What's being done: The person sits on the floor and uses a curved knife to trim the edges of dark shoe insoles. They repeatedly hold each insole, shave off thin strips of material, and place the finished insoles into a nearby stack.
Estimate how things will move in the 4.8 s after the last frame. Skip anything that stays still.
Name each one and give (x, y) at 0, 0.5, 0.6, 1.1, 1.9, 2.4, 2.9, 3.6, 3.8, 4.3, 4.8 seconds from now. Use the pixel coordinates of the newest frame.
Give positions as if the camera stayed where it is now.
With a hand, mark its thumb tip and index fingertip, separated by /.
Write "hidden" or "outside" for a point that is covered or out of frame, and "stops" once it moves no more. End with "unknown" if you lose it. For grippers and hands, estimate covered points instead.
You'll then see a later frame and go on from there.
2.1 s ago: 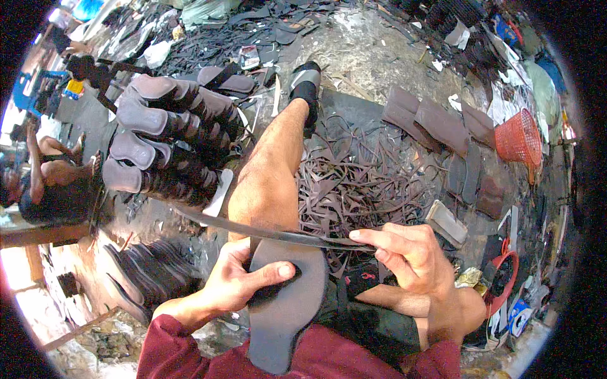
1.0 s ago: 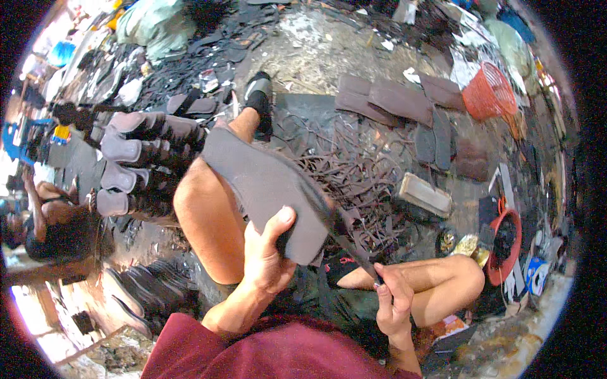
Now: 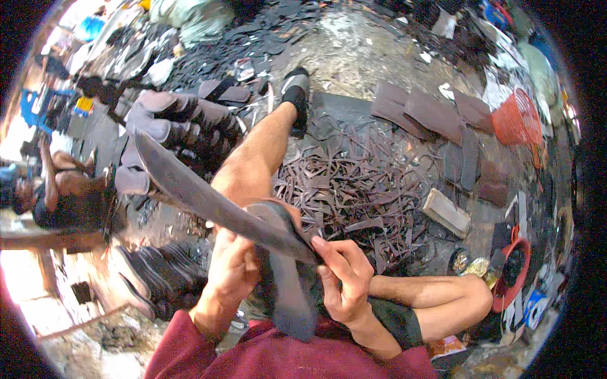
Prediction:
curved knife with wooden handle: (242, 220) (305, 255) (287, 246) (341, 233) (353, 252) (329, 260) (288, 148) (418, 122) (444, 147) (566, 206) (446, 207)
dark insole with brown face: (286, 275) (278, 291) (277, 290) (294, 290) (305, 194) (283, 204) (285, 209) (175, 159) (136, 167) stops
left hand: (255, 228)/(267, 216) (273, 254)/(279, 237) (279, 259)/(284, 240) (272, 264)/(300, 248) (315, 221)/(321, 216) (278, 239)/(296, 238) (300, 251)/(307, 238) (261, 236)/(266, 207) (162, 173)/(164, 165) (188, 173)/(186, 162) (382, 102)/(387, 91)
right hand: (317, 265)/(316, 239) (350, 285)/(347, 266) (354, 273)/(345, 251) (366, 254)/(347, 224) (388, 301)/(388, 285) (377, 294)/(373, 278) (328, 208)/(326, 186) (394, 161)/(390, 132) (423, 173)/(417, 153) (549, 229)/(548, 217) (435, 230)/(436, 230)

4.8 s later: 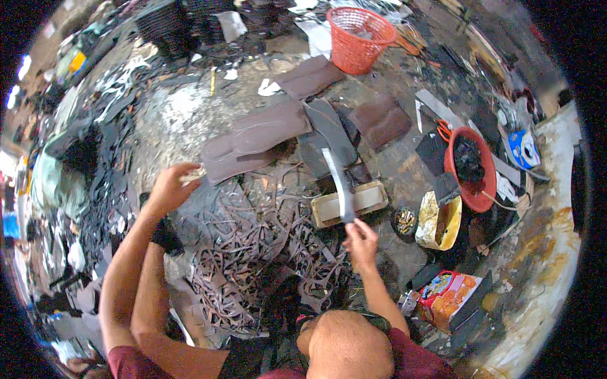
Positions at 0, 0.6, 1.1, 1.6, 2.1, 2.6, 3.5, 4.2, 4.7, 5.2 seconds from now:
curved knife with wooden handle: (343, 194) (386, 192) (372, 251) (339, 339) (275, 343) (206, 313) (141, 286) (188, 226) (290, 133) (240, 239)
dark insole with brown face: (272, 135) (274, 120) (145, 205) (150, 332) (174, 349) (190, 343) (190, 344) (210, 357) (216, 369) (246, 342)
dark insole with brown face: (268, 118) (271, 110) (174, 163) (146, 307) (173, 327) (201, 328) (201, 295) hidden hidden hidden
left hand: (197, 184)/(195, 167) (254, 142)/(253, 121) (148, 211)/(161, 199) (161, 336)/(149, 319) (187, 356)/(173, 340) (210, 365)/(187, 341) (214, 371)/(192, 345) outside/(204, 349) outside/(211, 361) (221, 346)/(236, 321)
right hand: (349, 224)/(353, 219) (377, 224)/(389, 209) (380, 253)/(391, 236) (357, 351)/(349, 330) (311, 358)/(299, 348) (283, 353)/(278, 342) (175, 312)/(179, 294) (198, 293)/(192, 262) (253, 184)/(264, 179) (212, 306)/(216, 276)

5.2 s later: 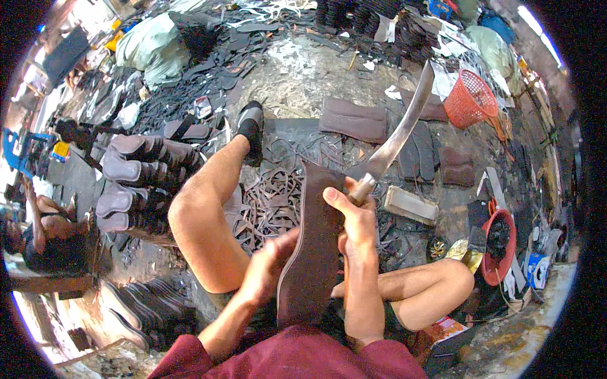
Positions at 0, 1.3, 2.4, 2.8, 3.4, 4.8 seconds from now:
curved knife with wooden handle: (387, 152) (458, 185) (445, 188) (455, 202) (470, 188) (300, 281)
dark insole with brown face: (311, 246) (347, 231) (329, 245) (341, 237) (390, 230) (223, 291)
left hand: (280, 241)/(297, 231) (303, 261)/(302, 245) (333, 186)/(327, 190) (327, 225)/(322, 228) (287, 262)/(297, 267) (214, 241)/(232, 238)
right hand: (323, 190)/(331, 175) (388, 171)/(399, 175) (354, 193)/(365, 187) (376, 183)/(387, 181) (441, 163)/(415, 181) (330, 298)/(323, 283)

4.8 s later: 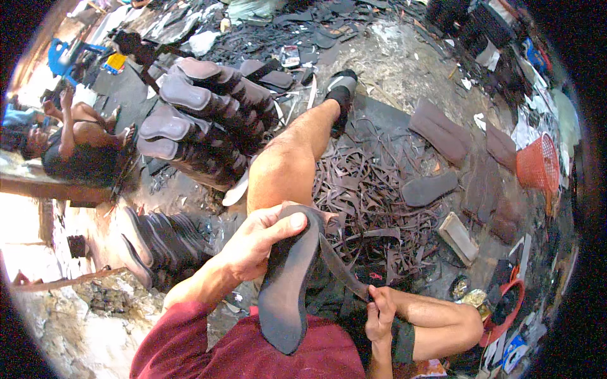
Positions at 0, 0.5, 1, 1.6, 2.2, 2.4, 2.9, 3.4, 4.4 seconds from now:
curved knife with wooden handle: (346, 275) (316, 252) (393, 166) (380, 264) (346, 233) (346, 167) (295, 206) (336, 236) (427, 168)
dark insole with brown face: (289, 277) (290, 293) (279, 225) (327, 187) (310, 201) (311, 206) (297, 276) (304, 287) (309, 177)
left hand: (302, 219)/(318, 218) (326, 271)/(329, 260) (301, 253)/(322, 216) (363, 229)/(365, 221) (329, 235)/(337, 231) (337, 246)/(337, 230) (297, 221)/(310, 214) (313, 239)/(318, 233) (318, 214)/(311, 174)
right hand: (366, 302)/(368, 286) (381, 277)/(371, 255) (419, 276)/(417, 244) (392, 299)/(403, 276) (370, 281)/(374, 261) (370, 229)/(372, 206) (351, 267)/(351, 240) (385, 270)/(382, 241) (399, 255)/(397, 234)

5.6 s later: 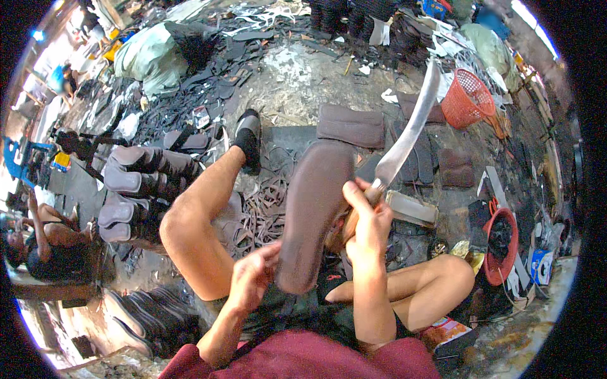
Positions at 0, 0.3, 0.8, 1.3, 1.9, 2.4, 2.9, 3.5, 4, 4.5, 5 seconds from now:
curved knife with wooden handle: (392, 163) (393, 152) (402, 202) (424, 207) (385, 204) (385, 191) (330, 139) (203, 153) (162, 188) (200, 151) (214, 145)
dark insole with brown face: (315, 213) (324, 199) (190, 129) stops
dark insole with brown face: (354, 181) (354, 181) (354, 181) (358, 172) (283, 241) (296, 242) (209, 251) (210, 235) (208, 243) (202, 252) (207, 251)
left hand: (268, 262)/(274, 239) (289, 258)/(296, 240) (297, 165)/(296, 156) (354, 208)/(335, 171) (291, 242)/(292, 229) (295, 241)/(259, 200) (212, 266)/(177, 248) (207, 256)/(186, 227) (207, 250)/(196, 242) (189, 264)/(183, 253) (185, 265)/(179, 250)
right hand: (347, 185)/(349, 179) (366, 177)/(361, 172) (384, 218)/(378, 213) (396, 224)/(397, 219) (348, 240)/(350, 227) (323, 236)/(324, 224) (269, 235)/(282, 184) (226, 236)/(225, 218) (225, 238)/(221, 223) (231, 241)/(233, 228) (245, 232)/(250, 218)

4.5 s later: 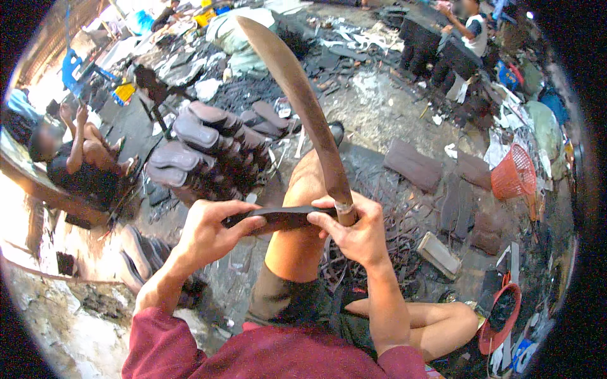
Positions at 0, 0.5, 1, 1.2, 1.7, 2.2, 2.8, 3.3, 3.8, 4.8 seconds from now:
curved knife with wooden handle: (318, 133) (332, 133) (360, 138) (382, 141) (360, 232) (374, 290) (326, 311) (318, 286) (304, 247) (368, 272)
dark insole with brown face: (282, 218) (285, 224) (280, 218) (278, 220) (313, 284) (292, 286) (280, 277) (291, 276) (296, 276) (349, 211)
left hand: (263, 225)/(258, 213) (254, 226)/(253, 210) (245, 210)/(250, 199) (242, 204)/(250, 190) (288, 278)/(312, 246) (289, 231)/(298, 228) (283, 225)/(291, 231) (291, 231)/(302, 230) (318, 265)/(323, 255) (343, 227)/(338, 209)
right hand: (313, 218)/(319, 208) (329, 214)/(336, 205) (342, 206)/(344, 198) (349, 201)/(350, 195) (339, 275)/(336, 265) (374, 307)/(375, 290) (351, 336)/(351, 322) (342, 317)/(341, 299) (363, 269)/(350, 249) (383, 316)/(390, 297)

